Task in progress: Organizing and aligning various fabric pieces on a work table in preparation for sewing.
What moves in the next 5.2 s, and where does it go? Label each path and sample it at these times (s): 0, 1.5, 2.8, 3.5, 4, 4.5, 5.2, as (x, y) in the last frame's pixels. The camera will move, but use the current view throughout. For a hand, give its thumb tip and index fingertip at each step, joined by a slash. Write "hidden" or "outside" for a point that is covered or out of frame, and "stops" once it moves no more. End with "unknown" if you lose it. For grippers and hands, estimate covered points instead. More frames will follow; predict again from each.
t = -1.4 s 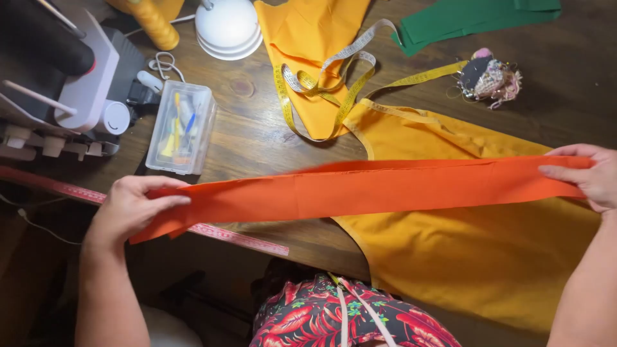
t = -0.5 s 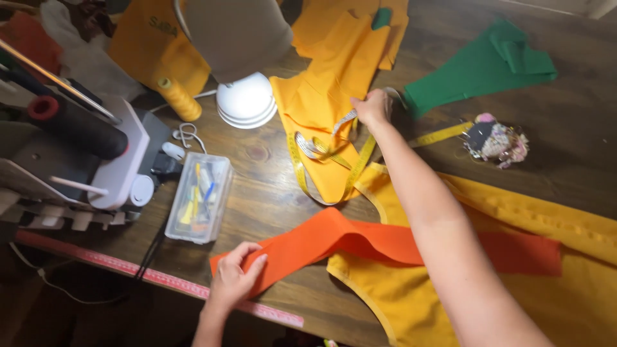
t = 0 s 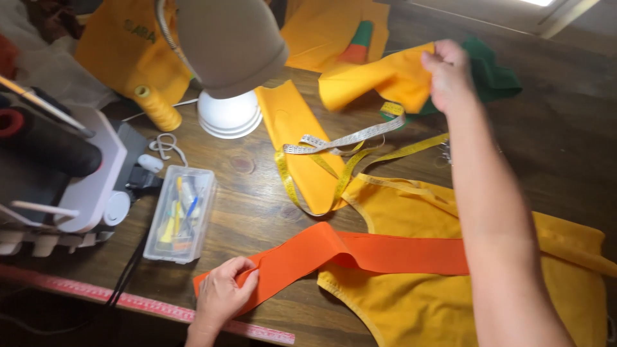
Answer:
orange fabric strip: (362, 249) (319, 255) stops
orange fabric strip: (357, 255) (312, 263) stops
yellow fabric piece: (386, 79) (362, 310) (432, 277) (438, 300) (445, 246) stops
yellow fabric piece: (304, 154) (304, 154) (304, 154) (304, 154) (304, 154) (310, 146) (283, 92)
left hand: (253, 275)/(251, 275) (292, 329)/(286, 311) (343, 321)/(350, 331) outside (298, 193)/(264, 174) (305, 163)/(295, 173) (274, 108)/(273, 117)
right hand: (422, 56)/(425, 50) (412, 324)/(415, 305) (476, 235)/(491, 220) outside (410, 321)/(432, 275) (407, 315)/(429, 272) (407, 315)/(431, 272)

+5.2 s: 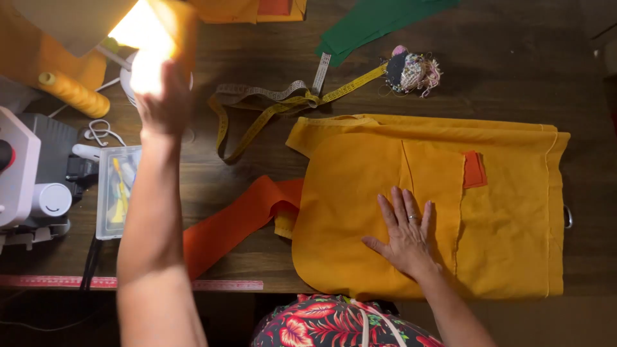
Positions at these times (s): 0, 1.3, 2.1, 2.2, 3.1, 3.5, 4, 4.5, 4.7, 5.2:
yellow fabric piece: (159, 34) (369, 224) (372, 226) (372, 226) (384, 226) (393, 215) (374, 198) (382, 207) stops
left hand: (168, 58)/(170, 68) (320, 240)/(328, 220) (103, 117)/(118, 119) (131, 119)/(118, 111) (337, 233)/(344, 222) (324, 188)/(330, 183) (324, 146)/(315, 146) (315, 232)/(308, 210) (309, 267)/(296, 243) (305, 265)/(308, 262)
right hand: (365, 239)/(381, 195) (376, 271)/(386, 247) (389, 280)/(391, 263) (395, 279)/(395, 267) (436, 254)/(434, 252) (477, 194)/(481, 193) (448, 158)/(456, 154) (452, 256)/(458, 257) (428, 290)/(438, 282) (435, 296)/(438, 299)

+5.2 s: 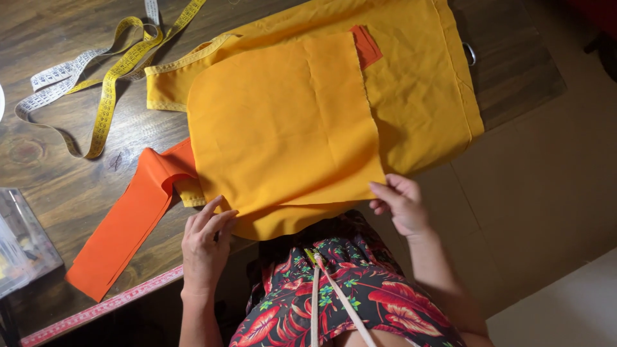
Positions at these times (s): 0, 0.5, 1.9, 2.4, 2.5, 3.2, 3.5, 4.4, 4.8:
orange fabric strip: (152, 175) (152, 175) (164, 167) (53, 137) (5, 184) (316, 148) (290, 157) (336, 135) (343, 134)
yellow fabric piece: (284, 220) (284, 220) (284, 220) (279, 152) (285, 146) (285, 120) stops
yellow fabric piece: (284, 125) (283, 135) (280, 139) (289, 135) (292, 134) (284, 114) stops
left hand: (232, 219)/(234, 215) (235, 229)/(234, 226) (185, 179)/(151, 132) outside outside (317, 175)/(303, 117) (263, 188)/(235, 154) (245, 149)/(239, 134) (348, 139)/(325, 120)
right hand: (372, 187)/(376, 189) (372, 197)/(382, 192) (339, 72)/(355, 37) (347, 72)/(362, 48) (347, 73)/(362, 50) (366, 118)/(373, 91) (379, 108)/(383, 101) (450, 90)/(454, 87) (416, 105)/(420, 106)

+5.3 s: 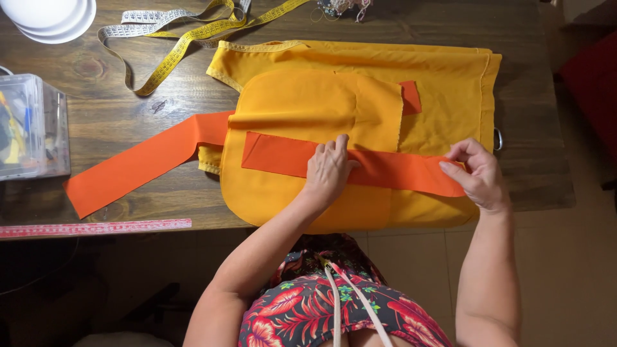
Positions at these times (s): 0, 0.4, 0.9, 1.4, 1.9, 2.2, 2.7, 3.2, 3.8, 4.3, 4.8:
orange fabric strip: (362, 168) (357, 168) (324, 165) (317, 160) (317, 160) (409, 167) (402, 168) (426, 105) hidden hidden outside
yellow fabric piece: (313, 130) (313, 130) (313, 130) (313, 130) (322, 125) (317, 182) (326, 184) (379, 197) (247, 194) outside outside
yellow fabric piece: (313, 127) (313, 127) (313, 127) (313, 127) (323, 121) (318, 189) (326, 188) (382, 201) (252, 198) outside outside
left hand: (355, 165)/(344, 141) (322, 160)/(311, 133) (258, 148)/(251, 145) (244, 115)/(229, 102) (270, 79)/(263, 67) (240, 193)/(241, 188) (328, 166)/(328, 141) (306, 250)/(311, 246) (225, 168)/(222, 174) (211, 168)/(167, 122) (194, 147)/(177, 128)
right hand: (443, 165)/(449, 158) (433, 177)/(437, 156) (388, 161)/(399, 149) (393, 132)/(413, 122) (398, 93)/(414, 71) (400, 211)/(388, 204) (381, 180)/(395, 161) (398, 141)/(396, 96) (246, 180)/(239, 154) outside outside

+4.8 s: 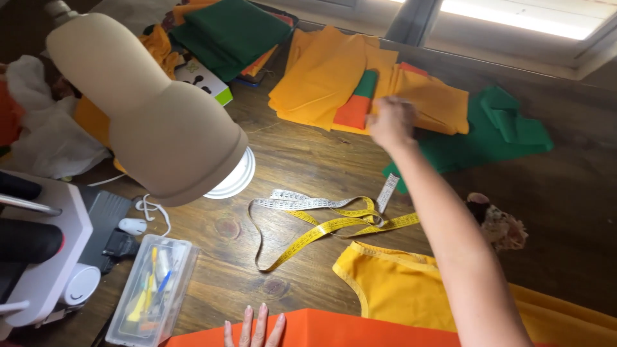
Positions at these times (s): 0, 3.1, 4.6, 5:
green fabric strip: (477, 137) (396, 189) (340, 245) outside
left hand: (292, 340)/(282, 314) outside unknown
right hand: (369, 114)/(377, 114) (609, 158)/(598, 167) outside outside

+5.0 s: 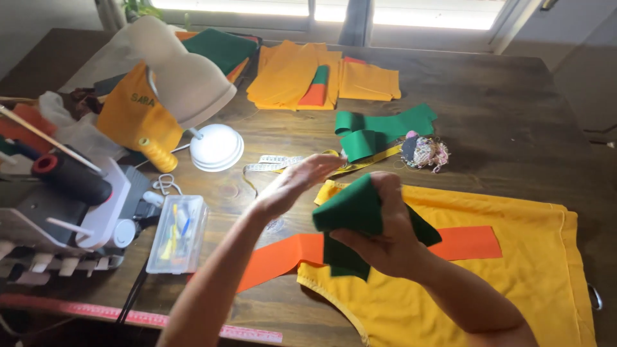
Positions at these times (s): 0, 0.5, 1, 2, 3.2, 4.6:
green fabric strip: (357, 217) (345, 189) (357, 141) (364, 76) (366, 76) hidden
green fabric strip: (384, 130) (384, 130) (384, 130) (384, 130) (381, 133) (372, 144)
yellow rounded fabric piece: (284, 74) (284, 74) (284, 74) (284, 74) (291, 56) (346, 301)
left hand: (315, 177)/(339, 163) (356, 227)/(360, 199) (360, 131)/(365, 121) (337, 112)/(337, 102) (277, 44)/(273, 45) (284, 284)/(274, 252)
right hand: (337, 231)/(349, 209) (335, 166)/(345, 162) (353, 162)/(359, 142) (370, 87)/(378, 77) (359, 136)/(361, 121) (406, 254)/(409, 241)

